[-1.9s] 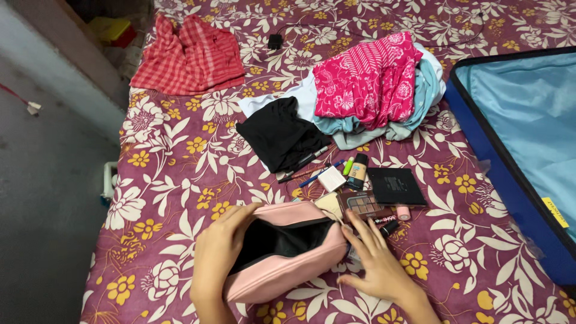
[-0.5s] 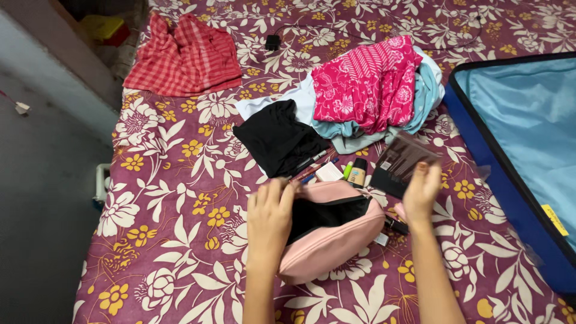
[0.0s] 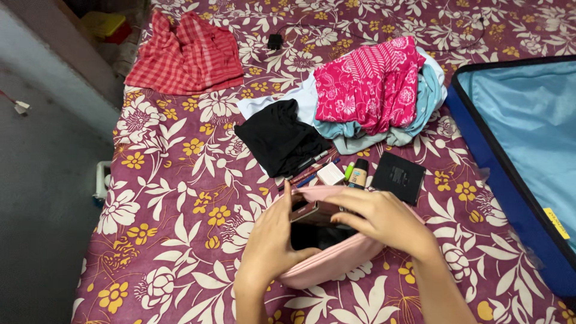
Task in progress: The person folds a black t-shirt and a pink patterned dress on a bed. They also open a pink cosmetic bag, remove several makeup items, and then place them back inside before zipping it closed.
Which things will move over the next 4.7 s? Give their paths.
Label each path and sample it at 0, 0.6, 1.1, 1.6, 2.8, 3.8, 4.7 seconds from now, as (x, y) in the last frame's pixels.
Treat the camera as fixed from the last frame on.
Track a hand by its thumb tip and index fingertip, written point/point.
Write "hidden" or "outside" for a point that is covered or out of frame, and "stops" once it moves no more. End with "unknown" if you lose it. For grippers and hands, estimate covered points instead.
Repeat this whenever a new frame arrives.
pink cosmetic bag: (328, 237) (332, 258) (317, 225) (320, 203) (315, 207) (269, 257) (281, 275)
black palette with colourful eyeshadows: (398, 178) (398, 178) (401, 170) (401, 179) (318, 215) (323, 241) (323, 241)
white and green carton: hidden (295, 206) (295, 206) (295, 206) (295, 206) (295, 206) (314, 185)
left hand: (318, 251)/(287, 177) (304, 242)/(304, 218) (277, 197)/(273, 187) (282, 183)/(280, 176) (274, 187)/(274, 182) (234, 234)/(227, 215) (251, 276)/(260, 265)
right hand: (335, 219)/(326, 200) (335, 275)/(333, 277) (410, 167)/(421, 159) (403, 176)/(432, 156) (339, 221)/(332, 215) (323, 207)/(328, 174) (321, 199)/(323, 177)

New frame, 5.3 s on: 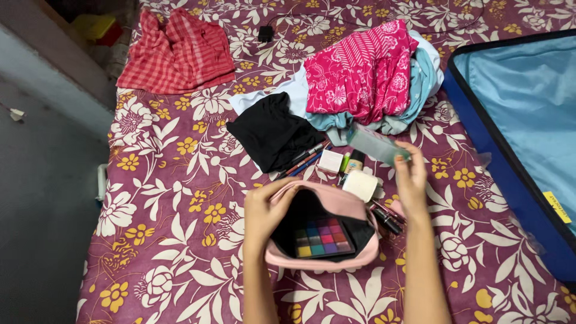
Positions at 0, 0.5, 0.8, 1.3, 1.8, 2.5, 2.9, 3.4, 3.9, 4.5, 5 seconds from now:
white and green carton: (378, 146) (310, 227) (301, 219) (292, 217) stops
cream square compact: (360, 185) (360, 185) (360, 185) (360, 185) (365, 187) (298, 239) (282, 238) stops
small white and pink box: (330, 161) (330, 161) (330, 161) (330, 161) (330, 161) (330, 161) (330, 161) (330, 161) (333, 164) (338, 223) (333, 224)
left hand: (294, 187)/(294, 177) (289, 184)/(288, 177) (285, 186)/(285, 177) (291, 194)/(291, 185) (295, 224)/(298, 214) (292, 211)/(292, 193) (290, 209)/(292, 195) (289, 208)/(291, 199) (289, 212)/(291, 206) (284, 191)/(284, 186) (293, 241)/(295, 233)
right hand: (397, 156)/(397, 146) (318, 232)/(328, 214) (316, 226)/(321, 224) (351, 199)/(350, 196) (363, 193)/(375, 174) (302, 252)/(300, 226) (286, 247)/(290, 223) (327, 229)/(312, 220) (330, 178)/(332, 154) (340, 233)/(333, 214) (375, 210)/(368, 207)

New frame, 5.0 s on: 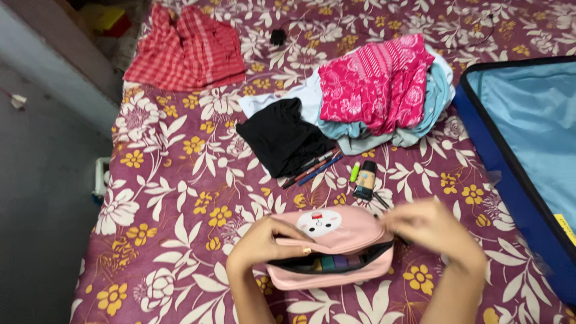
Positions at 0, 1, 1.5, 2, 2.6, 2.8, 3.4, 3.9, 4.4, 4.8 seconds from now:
pink cosmetic bag: (329, 248) (273, 213) (278, 213) (306, 244) (311, 238) stops
beige foundation tube with black cap: (365, 180) (392, 194) (403, 199) (398, 198) (409, 173) (331, 230) (291, 222) stops
bunch of makeup pencils: (312, 170) (351, 191) (377, 196) (377, 196) (377, 196) (377, 196) (372, 197) (386, 187) (359, 201) (384, 177)
left hand: (304, 251)/(305, 242) (221, 194)/(222, 189) (241, 200)/(238, 197) (263, 206)/(266, 210) (277, 207)/(278, 202) stops
right hand: (388, 223)/(381, 218) (366, 191)/(359, 182) (422, 199)/(418, 187) (411, 208)/(406, 186) (418, 188)/(415, 180) (360, 237)/(351, 231) (402, 193)/(378, 181) (410, 196)/(409, 182) (363, 214)/(357, 191) (396, 189)/(402, 188)

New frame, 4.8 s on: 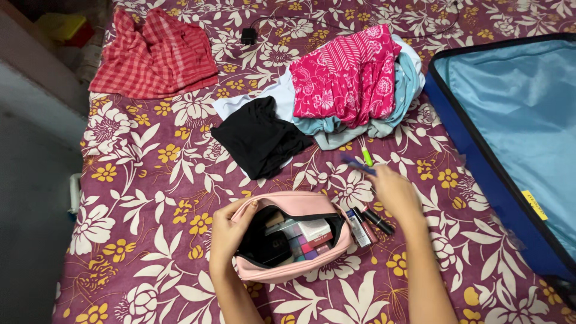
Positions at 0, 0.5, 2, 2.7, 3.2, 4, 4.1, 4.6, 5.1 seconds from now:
bunch of makeup pencils: (362, 167) (371, 186) (268, 242) (288, 222) stops
bunch of lipsticks and slim makeup box: (368, 224) (368, 224) (368, 224) (368, 224) (368, 224) (364, 224) (366, 227) (343, 232) (282, 233)
right hand: (374, 178)/(381, 176) (376, 197)/(385, 192) (287, 246)/(281, 230) (369, 161)/(375, 148) (372, 199)/(368, 195) (359, 236)/(362, 211) (364, 237)/(365, 214) (346, 253)/(333, 216) (296, 240)/(275, 226)

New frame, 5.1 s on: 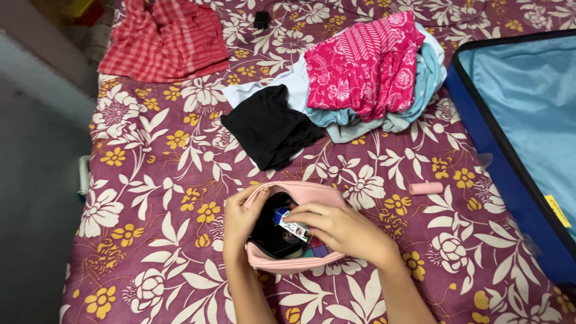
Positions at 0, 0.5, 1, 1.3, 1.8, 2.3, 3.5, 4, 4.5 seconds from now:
pink cosmetic bag: (296, 227) (296, 228) (301, 227) (301, 226) (297, 228) (343, 209) (349, 203) (351, 202) (354, 206)
pink lip balm tube: (426, 188) (426, 188) (428, 189) (403, 185) (301, 236) (347, 209) stops
left hand: (266, 189)/(267, 186) (265, 191)/(266, 186) (264, 187)/(264, 184) (264, 185)/(263, 181) (264, 190)/(264, 186) (298, 188)/(304, 175) (277, 223)/(284, 218) (299, 218)/(295, 203) (301, 216)/(298, 206)
right hand: (308, 234)/(287, 218) (308, 230)/(289, 230) (422, 198)/(423, 182) (400, 200)/(399, 178) (330, 270)/(318, 246) (366, 216)/(366, 205) (292, 218)/(294, 211) (298, 202)/(306, 203) (302, 210)/(311, 207)

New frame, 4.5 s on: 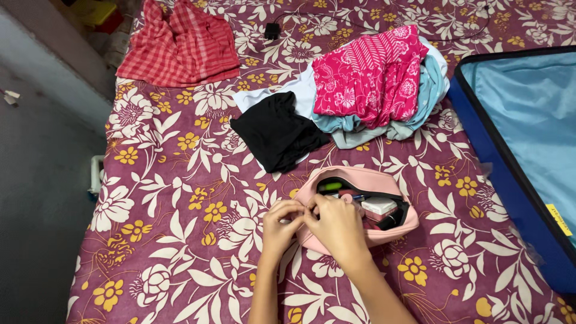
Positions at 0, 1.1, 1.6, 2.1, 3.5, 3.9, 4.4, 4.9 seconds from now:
pink cosmetic bag: (356, 208) (356, 211) (344, 208) (342, 217) (372, 198) (432, 191) (488, 203) (488, 203)
left hand: (305, 217)/(302, 207) (297, 215)/(292, 211) (282, 211)/(278, 209) (272, 213)/(296, 205) (334, 215)/(331, 198) (419, 233)/(393, 195) (359, 199)/(362, 192) (218, 184)/(225, 176)
right hand: (306, 210)/(315, 207) (313, 207)/(318, 205) (415, 188)/(413, 186) (406, 181)/(390, 191) (393, 240)/(404, 200) (439, 246)/(447, 233) (430, 235)/(452, 225) (277, 165)/(270, 149)

